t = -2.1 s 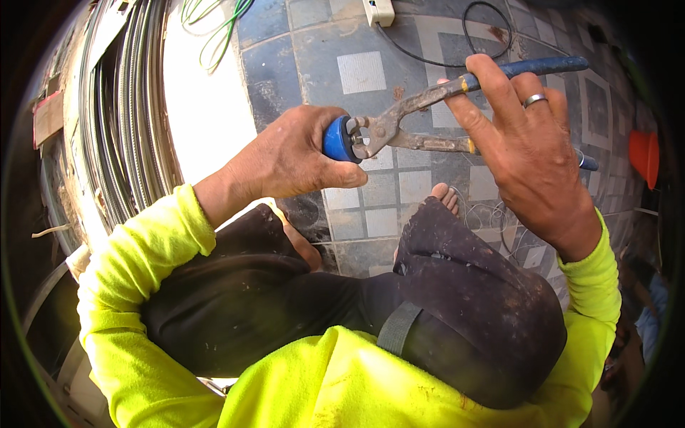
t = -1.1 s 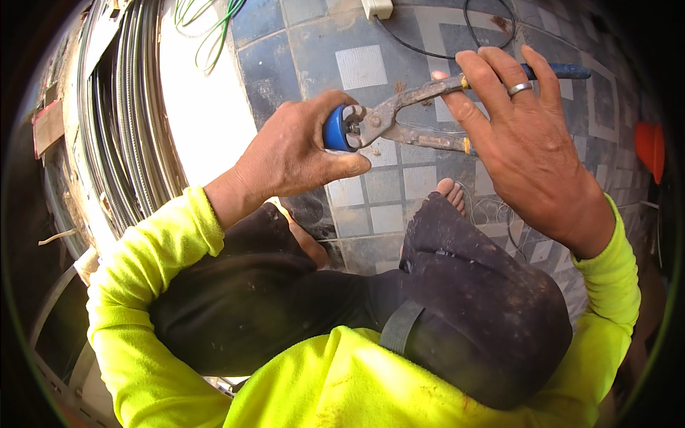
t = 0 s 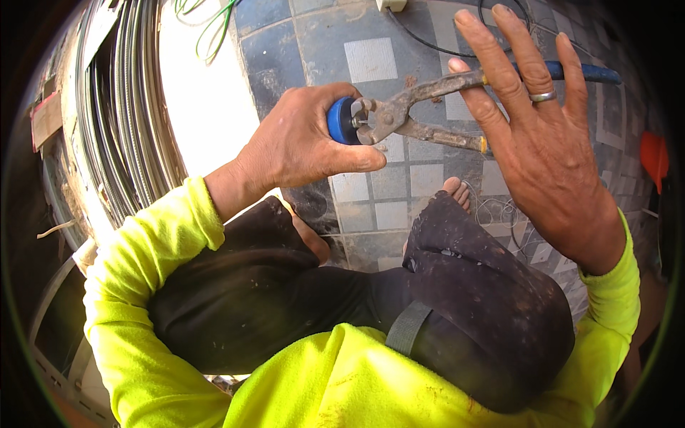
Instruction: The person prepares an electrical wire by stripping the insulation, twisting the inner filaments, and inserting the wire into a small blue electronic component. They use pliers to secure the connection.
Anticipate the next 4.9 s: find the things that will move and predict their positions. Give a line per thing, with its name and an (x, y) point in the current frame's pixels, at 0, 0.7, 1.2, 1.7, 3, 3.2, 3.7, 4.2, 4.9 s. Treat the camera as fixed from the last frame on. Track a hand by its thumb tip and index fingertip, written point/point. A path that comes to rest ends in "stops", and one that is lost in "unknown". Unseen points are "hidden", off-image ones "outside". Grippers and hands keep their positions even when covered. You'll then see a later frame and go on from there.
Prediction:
blue cone-shaped plumb bob: (341, 121) (339, 126) (339, 122) (338, 121) (336, 125) (339, 128) (337, 127) (324, 128) (330, 121)
metal pincer pliers with blue handles: (455, 103) (455, 113) (453, 109) (450, 115) (442, 116) (443, 118) (443, 129) (426, 174) (436, 123)
left hand: (384, 167)/(351, 123) (376, 170)/(350, 130) (373, 160)/(344, 107) (358, 148)/(349, 94) (359, 156)/(341, 107) (362, 162)/(347, 109) (355, 151)/(345, 102) (329, 109)/(346, 85) (344, 151)/(336, 108)
right hand: (485, 124)/(489, 97) (507, 136)/(486, 95) (499, 127)/(478, 89) (507, 134)/(480, 99) (485, 138)/(462, 100) (489, 142)/(467, 105) (477, 167)/(459, 120) (464, 204)/(431, 180) (463, 167)/(448, 111)

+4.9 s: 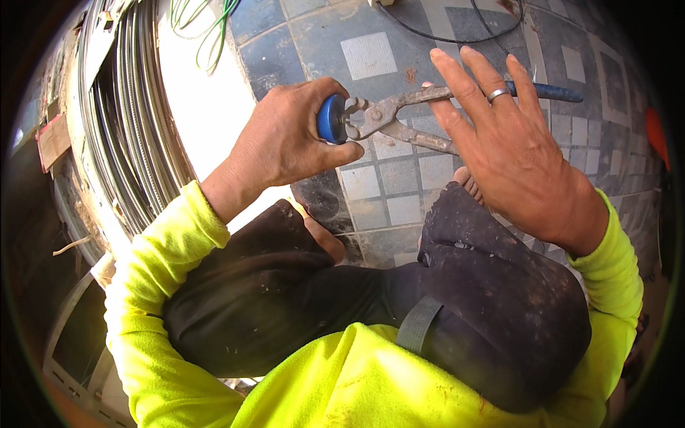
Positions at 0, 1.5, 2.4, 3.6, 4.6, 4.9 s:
blue cone-shaped plumb bob: (332, 119) (334, 128) (335, 123) (316, 98) (312, 112) (307, 115)
metal pincer pliers with blue handles: (437, 111) (431, 111) (435, 112) (412, 104) (500, 40) (498, 44)
left hand: (348, 147)/(336, 105) (365, 165)/(345, 130) (353, 141)/(339, 104) (327, 101)/(322, 68) (325, 126)/(314, 89) (317, 122)/(310, 87)
right hand: (470, 153)/(447, 97) (464, 162)/(433, 95) (478, 147)/(454, 121) (456, 142)/(431, 129) (520, 70)/(502, 40) (516, 72)/(506, 49)

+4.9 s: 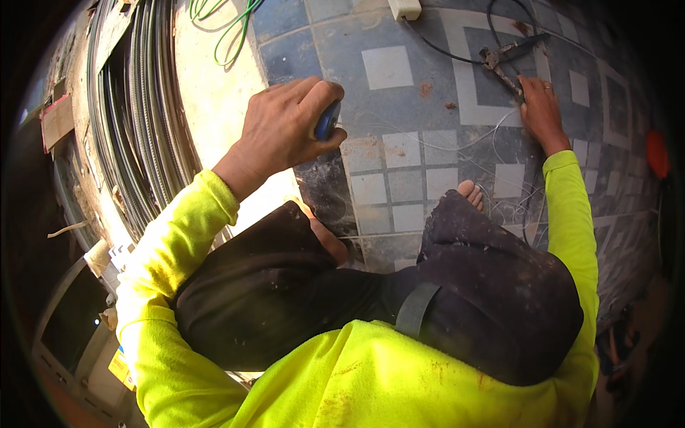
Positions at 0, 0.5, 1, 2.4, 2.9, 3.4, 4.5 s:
blue cone-shaped plumb bob: (326, 120) (338, 112) hidden (373, 183) stops
metal pincer pliers with blue handles: (510, 64) (518, 82) stops
thin white string: (487, 134) (395, 128) (497, 210) hidden hidden hidden (398, 221)
left hand: (337, 128)/(335, 95) (352, 124)/(350, 102) (356, 122)/(356, 119) outside unknown
right hand: (524, 93)/(517, 71) (416, 141)/(422, 151) unknown

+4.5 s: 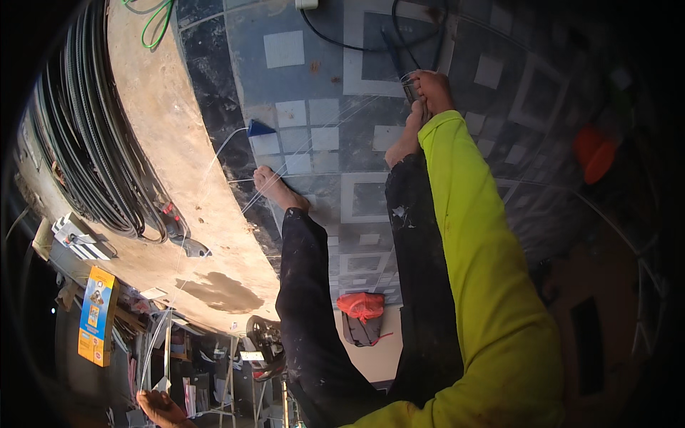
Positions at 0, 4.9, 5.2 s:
left hand: (136, 395)/(139, 389) outside unknown
right hand: (413, 72)/(410, 77) outside unknown

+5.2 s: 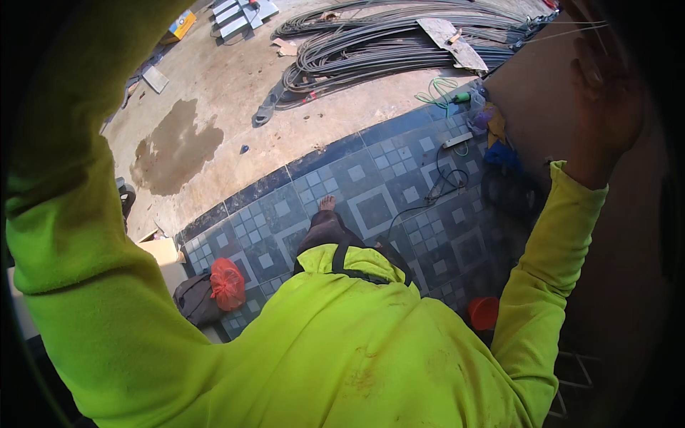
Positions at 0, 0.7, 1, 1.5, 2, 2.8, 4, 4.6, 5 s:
thin white string: (573, 29) (600, 259) (594, 311) (567, 310) (542, 308) (548, 332) (544, 335) (547, 333) (546, 324)
left hand: (489, 25)/(501, 28) (610, 237)/(602, 225) (598, 309)/(593, 302) (595, 301)/(592, 304) (545, 303)/(535, 304) (546, 328)/(545, 325) (541, 329)/(543, 327) (546, 325)/(545, 323) (543, 322)/(542, 322)

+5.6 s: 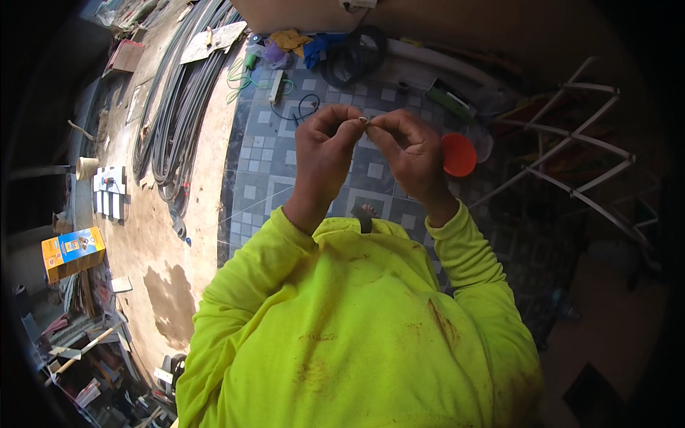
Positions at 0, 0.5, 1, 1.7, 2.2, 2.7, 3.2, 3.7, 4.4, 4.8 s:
thin white string: (365, 121) (373, 126) (365, 116) (374, 125) (382, 126) (306, 183) (317, 160) (322, 171) (252, 193) (239, 182)
left hand: (360, 121)/(363, 122) (366, 125)/(364, 123) (363, 118)/(358, 120) (366, 127)/(364, 128) (366, 124)/(366, 128) (388, 154)/(383, 150) (276, 186)/(271, 185) (262, 196)/(260, 194) (245, 193)/(242, 192) (236, 190)/(235, 189)
right hand: (369, 132)/(374, 127) (385, 125)/(377, 126) (374, 129)/(375, 119) (381, 129)/(386, 125) (391, 131)/(389, 119) (428, 144)/(425, 149) (430, 100)/(427, 106) (431, 126)/(430, 128) (264, 189)/(261, 197) (250, 190)/(239, 182)

